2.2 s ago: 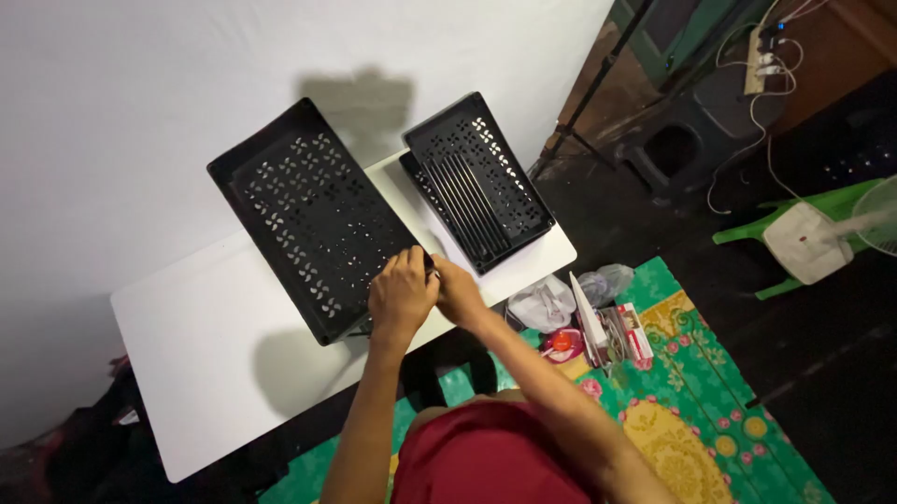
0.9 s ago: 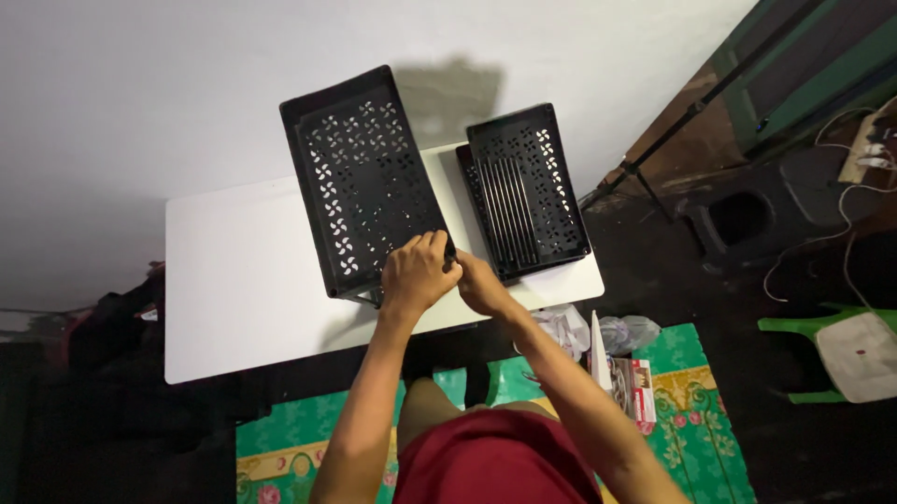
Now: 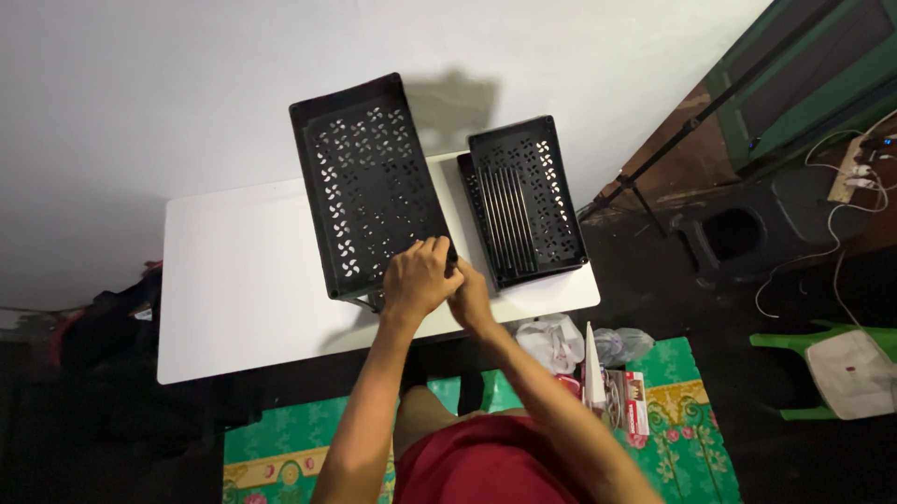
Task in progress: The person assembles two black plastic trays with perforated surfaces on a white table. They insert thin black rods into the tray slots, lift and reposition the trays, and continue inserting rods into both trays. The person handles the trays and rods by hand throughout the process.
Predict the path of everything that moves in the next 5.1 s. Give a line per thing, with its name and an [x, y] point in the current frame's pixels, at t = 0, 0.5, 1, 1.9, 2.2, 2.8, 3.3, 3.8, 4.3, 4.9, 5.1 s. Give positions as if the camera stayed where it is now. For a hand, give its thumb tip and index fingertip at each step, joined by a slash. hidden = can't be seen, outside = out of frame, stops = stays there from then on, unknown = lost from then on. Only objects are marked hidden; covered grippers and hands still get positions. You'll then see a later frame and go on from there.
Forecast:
black perforated two-tier tray rack: [373, 193] [377, 193] [371, 201] [349, 202] [354, 194] [370, 200] [368, 205] stops
left hand: [454, 268]/[442, 257] [470, 267]/[451, 260] [468, 271]/[451, 266] [433, 262]/[413, 258] [438, 274]/[418, 265] [451, 286]/[438, 272] [458, 285]/[442, 275] [461, 283]/[447, 272] [466, 277]/[454, 272] [472, 275]/[456, 266] [471, 274]/[454, 265]
right hand: [445, 275]/[445, 267] [458, 276]/[451, 264] [448, 277]/[452, 269] [424, 284]/[423, 285] [411, 289]/[420, 297] [428, 290]/[427, 285] [432, 295]/[436, 289] [426, 291]/[434, 280] [449, 268]/[446, 274] [435, 284]/[444, 269] [437, 269]/[448, 268]

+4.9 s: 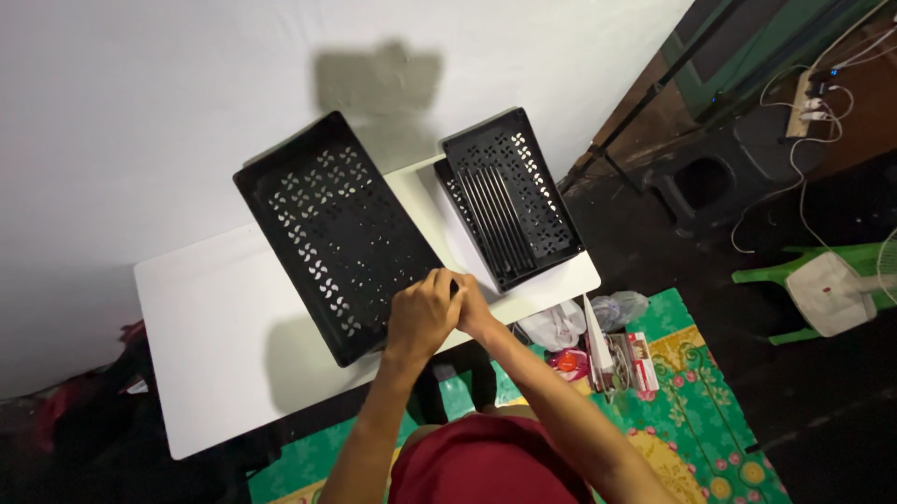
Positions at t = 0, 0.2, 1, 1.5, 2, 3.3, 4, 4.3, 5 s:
right hand: [428, 304]/[434, 287] [427, 289]/[437, 284] [457, 297]/[446, 285] [445, 307]/[439, 284] [442, 300]/[442, 277] [444, 297]/[442, 276] [446, 295]/[442, 276] stops

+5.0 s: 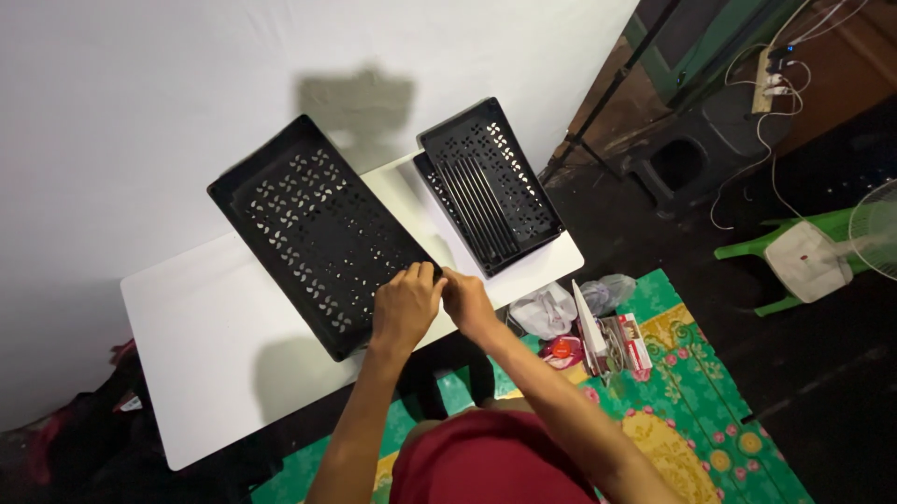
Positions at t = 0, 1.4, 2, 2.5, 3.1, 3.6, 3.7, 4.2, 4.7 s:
left hand: [445, 281]/[428, 280] [414, 334]/[406, 330] [436, 325]/[420, 324] [445, 314]/[429, 315] [440, 308]/[425, 308] [438, 304]/[425, 308] [438, 303]/[425, 308] [433, 303]/[422, 309] [433, 294]/[422, 308]
right hand: [442, 285]/[443, 282] [452, 250]/[460, 245] [430, 327]/[423, 321] [436, 318]/[431, 306] [433, 325]/[428, 320] [427, 323]/[428, 317] [429, 321]/[428, 317] [427, 323]/[426, 315] [417, 331]/[417, 321]

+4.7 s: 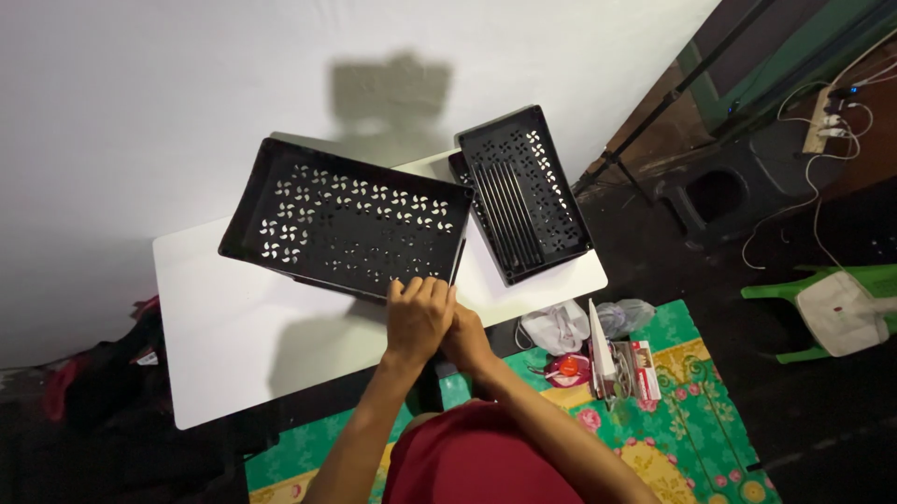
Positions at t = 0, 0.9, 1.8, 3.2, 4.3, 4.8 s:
left hand: [454, 288]/[441, 299] [459, 285]/[449, 303] [460, 285]/[448, 301] [442, 305]/[453, 291] [445, 299]/[449, 291] [443, 296]/[452, 289]
right hand: [432, 322]/[433, 312] [427, 318]/[431, 309] [447, 317]/[448, 311] [449, 307]/[447, 300] [449, 300]/[453, 296] [451, 300]/[449, 289]

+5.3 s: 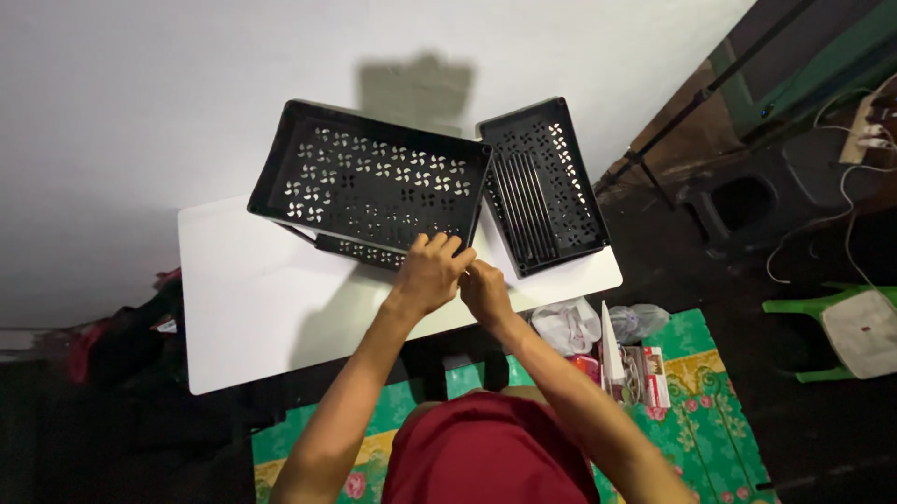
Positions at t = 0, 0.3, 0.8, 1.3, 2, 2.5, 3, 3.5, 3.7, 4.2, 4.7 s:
right hand: [461, 273]/[460, 268] [459, 273]/[457, 266] [455, 274]/[452, 268] [452, 273]/[449, 268] [449, 274]/[446, 270] [446, 278]/[443, 273] [452, 279]/[449, 268] [451, 279]/[450, 273] [454, 282]/[451, 273] [453, 283]/[451, 274] [446, 285]/[444, 273]

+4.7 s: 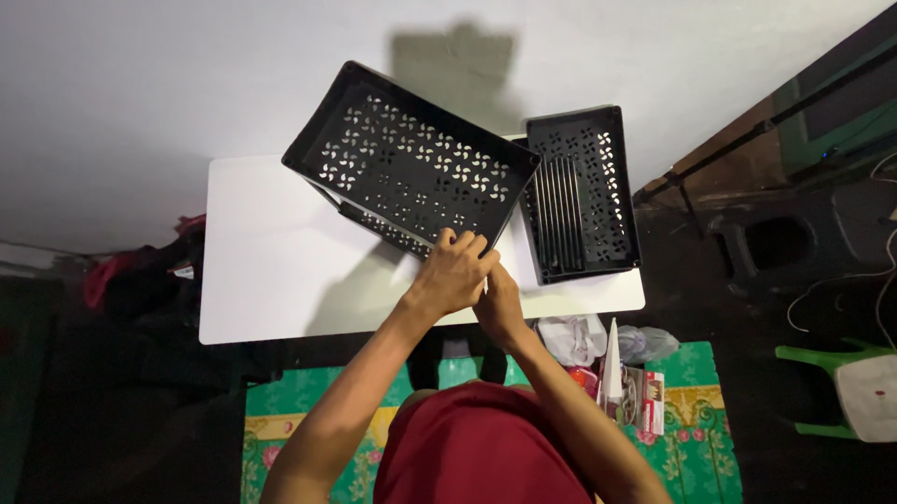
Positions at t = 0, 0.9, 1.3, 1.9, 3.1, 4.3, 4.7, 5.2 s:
left hand: [477, 273]/[481, 266] [475, 274]/[480, 265] [477, 273]/[481, 263] [475, 276]/[479, 263] [477, 274]/[481, 266] [474, 281]/[486, 272] [495, 267]/[493, 256] [500, 267]/[500, 253]
right hand: [475, 279]/[476, 267] [470, 275]/[475, 266] [477, 278]/[478, 268] [478, 276]/[475, 264] [478, 282]/[472, 268] [484, 269]/[485, 252] [482, 248]/[479, 242] [489, 238]/[487, 238]

